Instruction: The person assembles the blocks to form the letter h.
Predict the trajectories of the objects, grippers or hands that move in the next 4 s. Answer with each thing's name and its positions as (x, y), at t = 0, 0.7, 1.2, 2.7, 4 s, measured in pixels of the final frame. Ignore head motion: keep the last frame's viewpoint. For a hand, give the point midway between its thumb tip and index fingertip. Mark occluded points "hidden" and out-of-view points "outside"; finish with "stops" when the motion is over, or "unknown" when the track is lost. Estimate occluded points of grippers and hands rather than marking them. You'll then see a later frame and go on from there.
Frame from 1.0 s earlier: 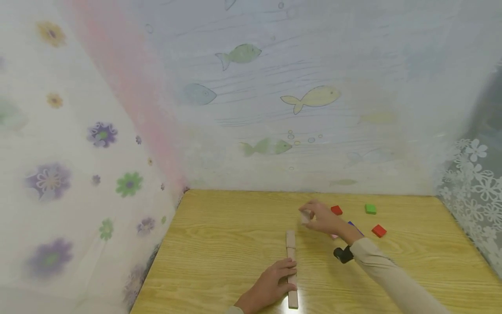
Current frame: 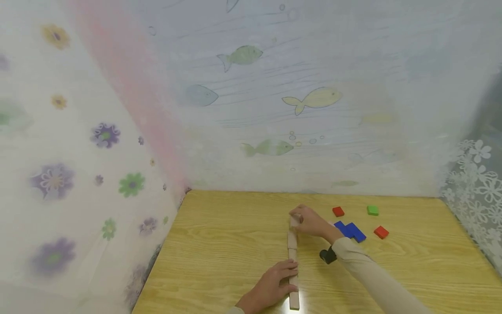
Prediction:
right hand: (289, 220) (287, 221) (288, 223) (300, 214) (339, 232)

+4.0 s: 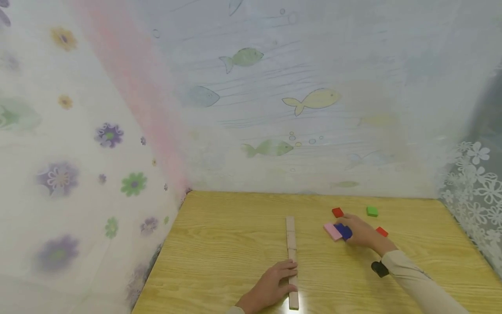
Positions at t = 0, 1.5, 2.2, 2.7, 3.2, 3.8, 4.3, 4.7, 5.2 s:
blue rectangular block: hidden (359, 237) (354, 243) (350, 258) (348, 271) (346, 282) (341, 293) (341, 298) (341, 301)
right hand: (339, 232) (354, 238) (348, 244) (343, 258) (341, 269) (338, 280) (334, 293) (333, 298) (332, 302)

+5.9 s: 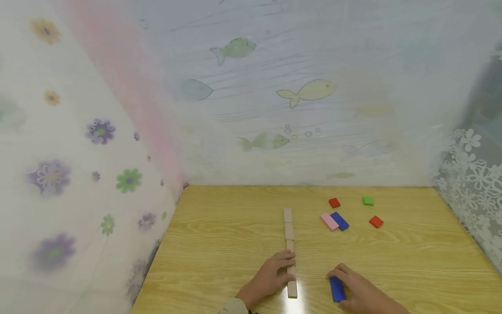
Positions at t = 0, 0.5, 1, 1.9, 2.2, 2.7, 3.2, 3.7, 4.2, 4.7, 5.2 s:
right hand: (328, 291) (328, 291) (330, 278) (341, 239) (341, 233) (341, 225) (336, 221) (335, 222) (335, 222) (338, 224) (341, 227)

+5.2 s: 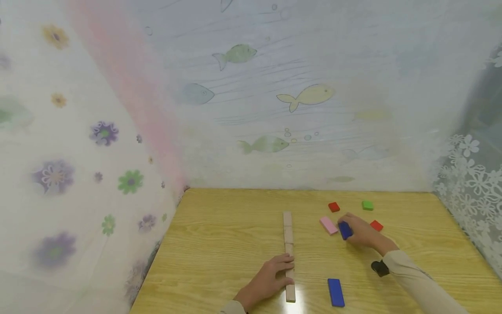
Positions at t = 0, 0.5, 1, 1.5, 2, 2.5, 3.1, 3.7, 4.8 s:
blue rectangular block: (345, 230) (346, 230) (343, 234) (342, 238) (340, 246) (337, 256) (333, 265) stops
right hand: (341, 230) (340, 230) (337, 235) (336, 239) (333, 246) (330, 256) (326, 265) (325, 266) (327, 270)

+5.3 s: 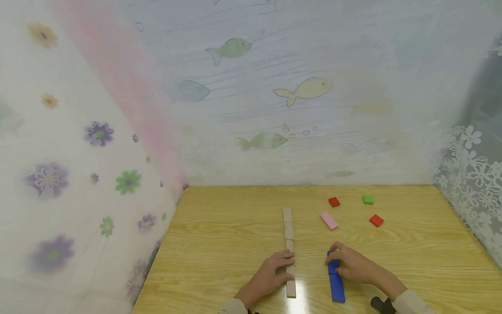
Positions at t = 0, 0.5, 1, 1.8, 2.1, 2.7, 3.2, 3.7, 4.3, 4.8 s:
right hand: (328, 267) (328, 267) (328, 259) (332, 228) (330, 222) (326, 222) (327, 222) (328, 222) (328, 219) (322, 227)

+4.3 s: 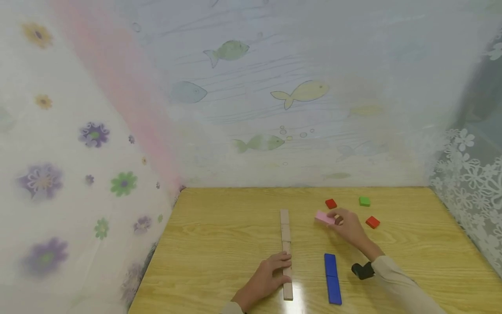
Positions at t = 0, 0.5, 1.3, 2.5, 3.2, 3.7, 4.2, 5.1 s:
pink rectangular block: (325, 219) (319, 225) (310, 233) (301, 238) stops
right hand: (325, 221) (319, 228) (310, 237) (303, 240) (300, 239) (300, 238) (303, 237) (327, 225)

